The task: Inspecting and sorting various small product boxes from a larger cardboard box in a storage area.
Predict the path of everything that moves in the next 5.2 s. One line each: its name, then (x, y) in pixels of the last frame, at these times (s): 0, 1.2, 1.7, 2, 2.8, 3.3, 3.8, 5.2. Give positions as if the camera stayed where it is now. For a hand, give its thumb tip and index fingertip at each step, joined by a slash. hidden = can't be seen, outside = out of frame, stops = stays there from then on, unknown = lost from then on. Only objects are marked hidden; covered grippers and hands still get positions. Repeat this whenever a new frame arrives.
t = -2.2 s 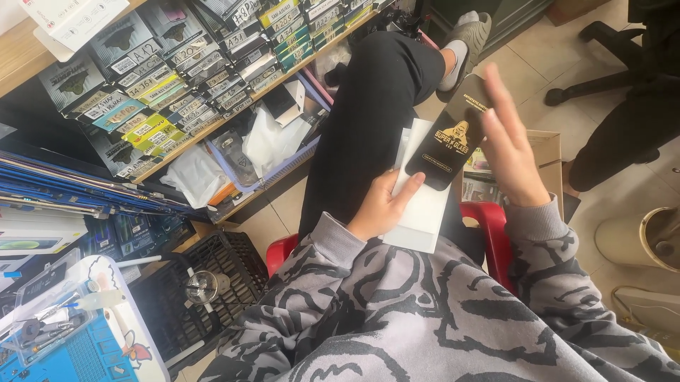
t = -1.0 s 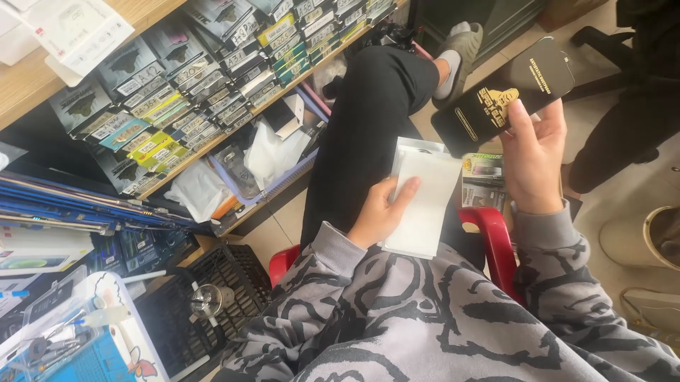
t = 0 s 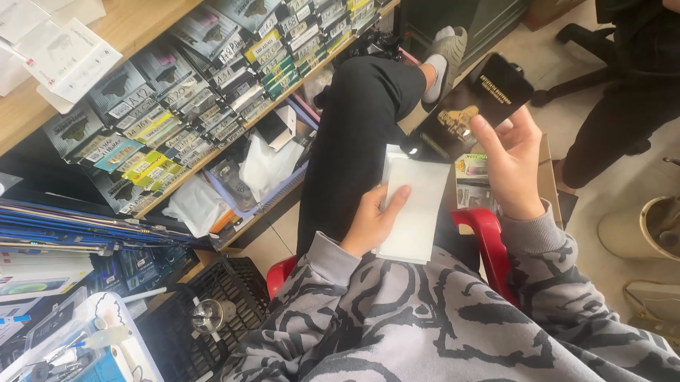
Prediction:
black screen protector with gold print: (472, 110) (428, 151) hidden hidden hidden hidden hidden hidden
white paper sleeve: (413, 210) (411, 210) (412, 209) (426, 202) hidden hidden hidden hidden
white paper sleeve: hidden hidden hidden hidden (418, 208) (419, 206) (414, 208) (415, 189)
left hand: (413, 185)/(418, 199) (413, 190)/(420, 202) (410, 186)/(414, 206) (400, 184)/(415, 191) (419, 189)/(433, 181) (420, 187)/(434, 179) (411, 190)/(426, 181) (412, 198)/(417, 183)
right hand: (478, 124)/(486, 101) (446, 144)/(443, 111) (434, 174)/(423, 156) (453, 166)/(449, 143) (522, 215)/(525, 214) (499, 227)/(505, 221) (500, 226)/(507, 224) (454, 153)/(446, 149)

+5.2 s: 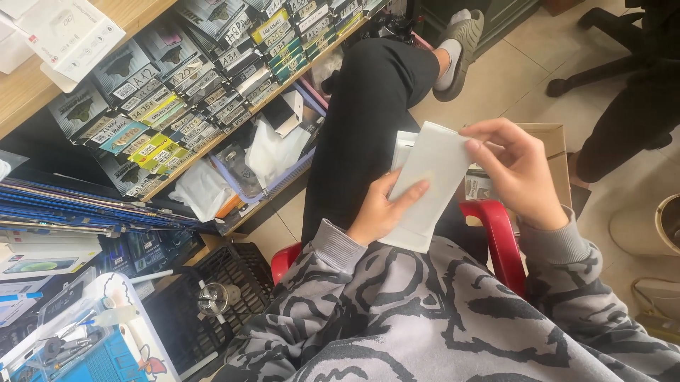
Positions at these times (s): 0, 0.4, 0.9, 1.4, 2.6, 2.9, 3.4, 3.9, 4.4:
black screen protector with gold print: hidden hidden (465, 123) (495, 114) (452, 132) (452, 127) (444, 123) (446, 128) (444, 123)
white paper sleeve: (428, 178) (429, 183) (432, 181) (426, 181) (419, 182) (418, 180) stops
left hand: (425, 187)/(430, 172) (435, 189)/(432, 193) (424, 189)/(428, 172) (417, 182)/(425, 174) (416, 175)/(421, 185) (414, 175)/(420, 181) (406, 174)/(413, 178) stops
right hand: (471, 142)/(462, 138) (453, 139)/(448, 145) (477, 128)/(467, 126) (534, 99)/(541, 129) (462, 147)/(453, 101) (445, 173)/(416, 150) (443, 199)/(414, 170) (476, 136)/(486, 102) (452, 181)/(427, 167)

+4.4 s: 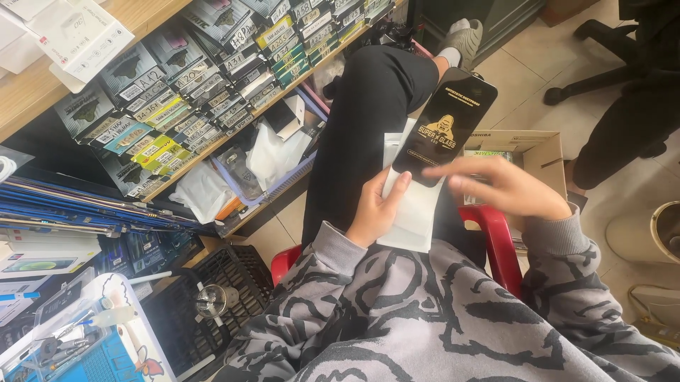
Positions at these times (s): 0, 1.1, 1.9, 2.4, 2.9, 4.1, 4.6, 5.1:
right hand: (452, 185)/(427, 171) (482, 126)/(478, 83) (477, 139)/(486, 91) (457, 176)/(433, 156) (442, 205)/(413, 180) (475, 135)/(478, 88) (452, 161)/(431, 137) (472, 132)/(504, 79)

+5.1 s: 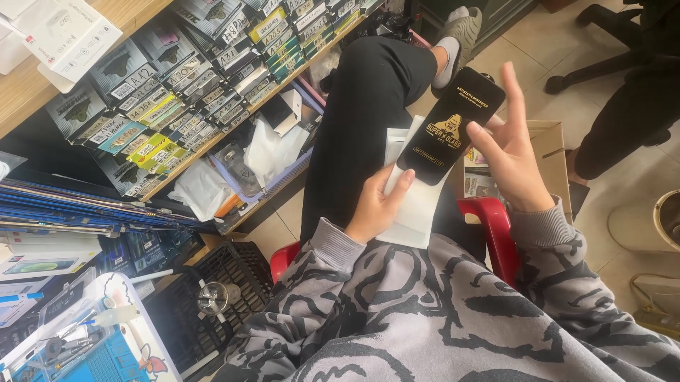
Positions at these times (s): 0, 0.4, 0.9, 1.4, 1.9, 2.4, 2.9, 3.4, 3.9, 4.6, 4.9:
stack of white protector sleeves: (408, 196) (409, 196) (413, 190) (413, 193) (413, 193) (415, 197) (412, 193) (413, 195) (415, 193) (422, 192) (419, 189)
black screen protector with gold print: (450, 126) (458, 136) (495, 100) (481, 103) (472, 107) (460, 131) (435, 142) hidden hidden hidden hidden
white paper sleeve: (418, 180) (426, 189) (423, 201) (422, 203) (420, 203) (426, 207) (418, 203) (427, 195) (558, 120) hidden hidden
left hand: (411, 175)/(418, 171) (403, 170)/(418, 175) (413, 176)/(422, 168) (412, 175)/(419, 165) (412, 177)/(420, 169) (417, 182)/(424, 170) (413, 179)/(419, 167) (420, 174)/(426, 183) (413, 171)/(433, 172) stops
right hand: (469, 124)/(501, 69) (463, 134)/(463, 101) (507, 106)/(513, 83) (494, 112)/(508, 84) (482, 118)/(498, 89) (464, 135)/(485, 98) (451, 150)/(457, 114) (450, 165)/(444, 132) (596, 128)/(607, 107) (507, 214)/(509, 223) (502, 209)/(502, 217)

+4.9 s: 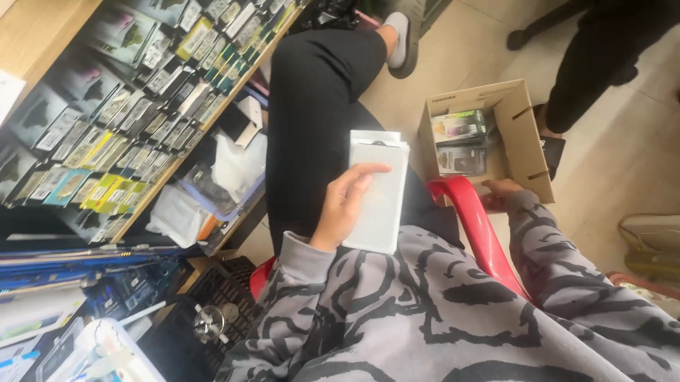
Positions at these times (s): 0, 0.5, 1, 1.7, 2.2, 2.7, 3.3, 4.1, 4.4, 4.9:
stack of white protector sleeves: (375, 192) (369, 193) (364, 197) (372, 202) (377, 194) (373, 201) (363, 197) stops
black screen protector with gold print: hidden hidden hidden (394, 138) (439, 84) (396, 124) (377, 115) (386, 120) (381, 130) (382, 124)
left hand: (368, 178)/(387, 169) (367, 185)/(374, 174) (373, 194)/(372, 184) (377, 197)/(380, 194) (375, 189)/(378, 166) (366, 179)/(377, 181) (348, 173)/(362, 174) (350, 177)/(364, 166) (353, 176)/(368, 176) (349, 175)/(363, 175)
right hand: (480, 182)/(482, 189) (434, 121)/(428, 137) (389, 143)/(388, 138) (402, 101)/(401, 108) (469, 69)/(496, 105) (419, 98)/(425, 117) (385, 158)/(357, 135) (375, 169)/(347, 156) (413, 114)/(407, 65) (388, 160)/(360, 143)

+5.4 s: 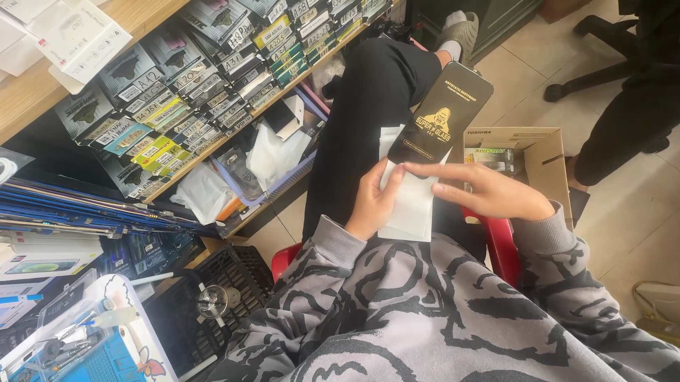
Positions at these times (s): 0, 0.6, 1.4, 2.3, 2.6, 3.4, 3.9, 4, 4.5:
black screen protector with gold print: (440, 120) (447, 131) (449, 129) (444, 128) (440, 120) (444, 129) (450, 135) (453, 131) (456, 125)
left hand: (402, 165)/(413, 168) (410, 169)/(420, 174) (409, 169)/(419, 175) (409, 166)/(418, 172) (403, 167)/(413, 173) (410, 167)/(418, 172) (415, 170)/(421, 178) (414, 170)/(419, 177) (405, 165)/(424, 173)
right hand: (441, 180)/(416, 160) (463, 135)/(485, 75) (462, 134)/(456, 95) (476, 133)/(483, 83) (435, 186)/(409, 159) (437, 165)/(419, 134) (478, 127)/(480, 85) (486, 119)/(518, 68) (470, 130)/(472, 104)

